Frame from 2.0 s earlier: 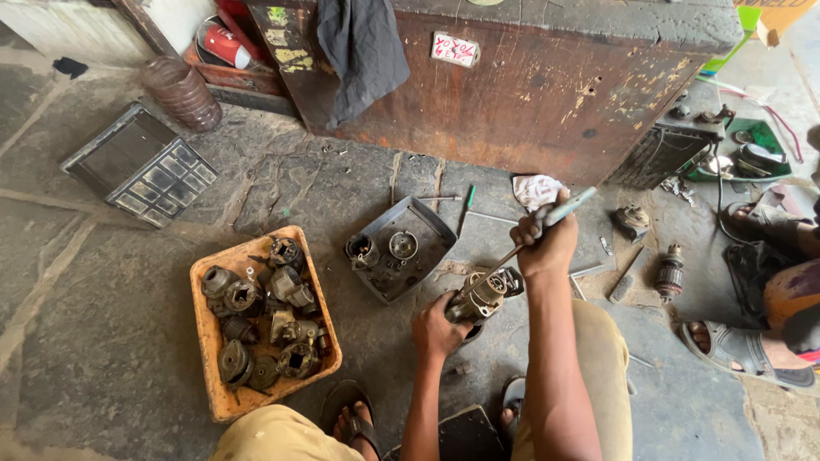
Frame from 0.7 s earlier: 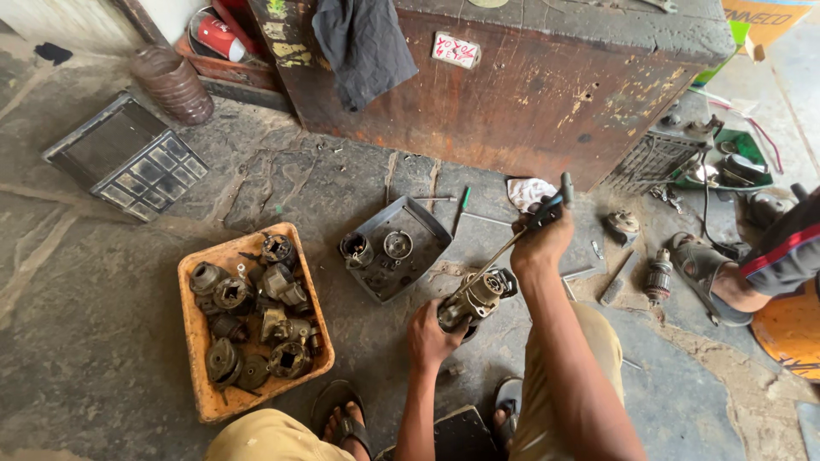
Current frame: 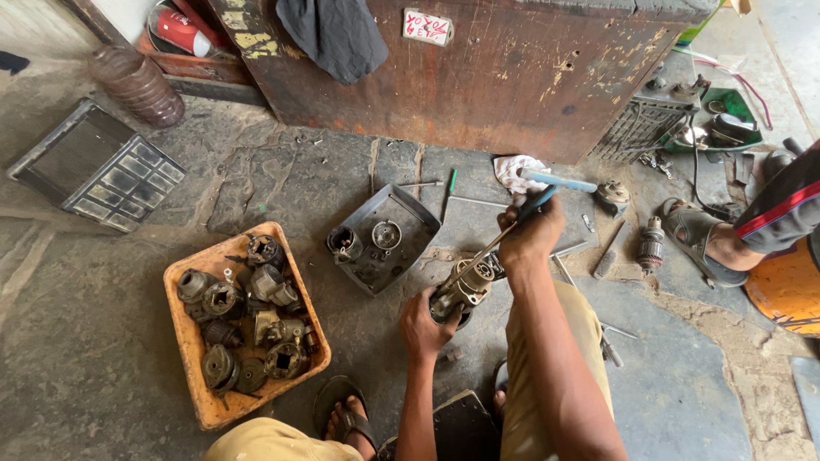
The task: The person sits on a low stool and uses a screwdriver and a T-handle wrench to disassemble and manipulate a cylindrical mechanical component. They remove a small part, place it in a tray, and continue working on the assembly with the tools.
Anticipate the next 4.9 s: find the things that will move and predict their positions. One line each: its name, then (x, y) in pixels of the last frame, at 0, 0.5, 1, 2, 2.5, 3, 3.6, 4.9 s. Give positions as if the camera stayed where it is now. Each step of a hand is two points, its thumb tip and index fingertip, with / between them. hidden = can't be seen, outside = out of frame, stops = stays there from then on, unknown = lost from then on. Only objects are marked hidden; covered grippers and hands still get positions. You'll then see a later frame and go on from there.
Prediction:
blue T-handle wrench: (523, 214) (533, 217) (525, 207) (515, 206) (517, 208) (503, 204) (503, 203) (519, 213)
right hand: (557, 189)/(538, 197) (563, 183)/(551, 195) (565, 172)/(539, 186) (537, 171)/(524, 184) (532, 170)/(540, 182) (538, 174)/(517, 182) (540, 177)/(519, 187) (550, 163)/(537, 183)

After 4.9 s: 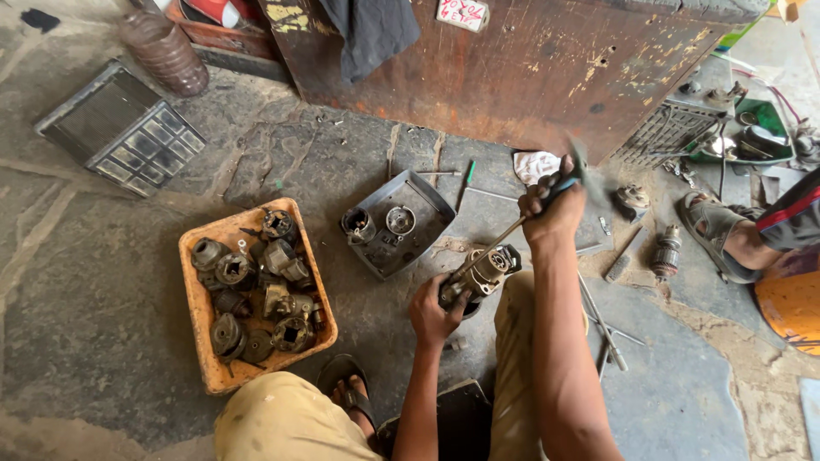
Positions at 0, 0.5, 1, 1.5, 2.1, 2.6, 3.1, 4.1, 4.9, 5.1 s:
blue T-handle wrench: (538, 207) (536, 200) (532, 200) (530, 202) (530, 202) (525, 193) (526, 193) (523, 194) (529, 196) (526, 200)
right hand: (574, 160)/(559, 179) (572, 164)/(563, 169) (564, 170)/(565, 179) (577, 173)/(547, 172) (567, 167)/(539, 172) (539, 167)/(537, 172) (537, 164)/(543, 172) (549, 164)/(546, 176) (555, 166)/(545, 173) (564, 166)/(533, 176)

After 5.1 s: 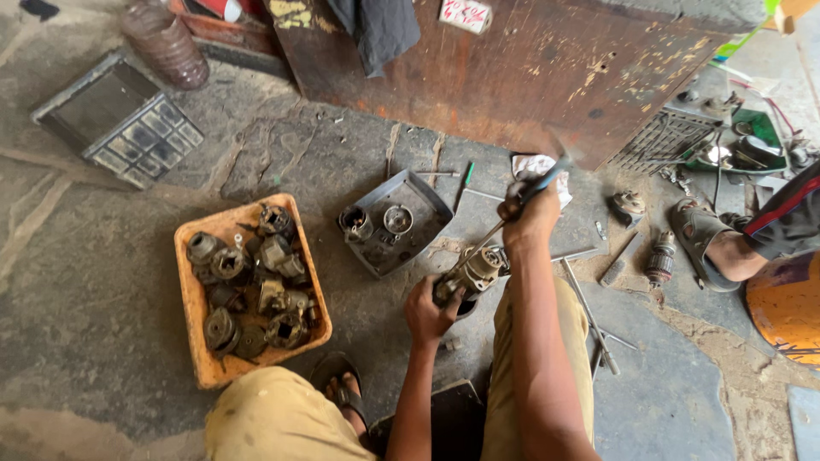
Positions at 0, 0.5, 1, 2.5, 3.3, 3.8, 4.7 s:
right hand: (561, 169)/(531, 178) (544, 166)/(547, 177) (565, 172)/(545, 179) (567, 178)/(539, 182) (551, 175)/(541, 178) (547, 175)/(519, 165) (569, 177)/(540, 178)

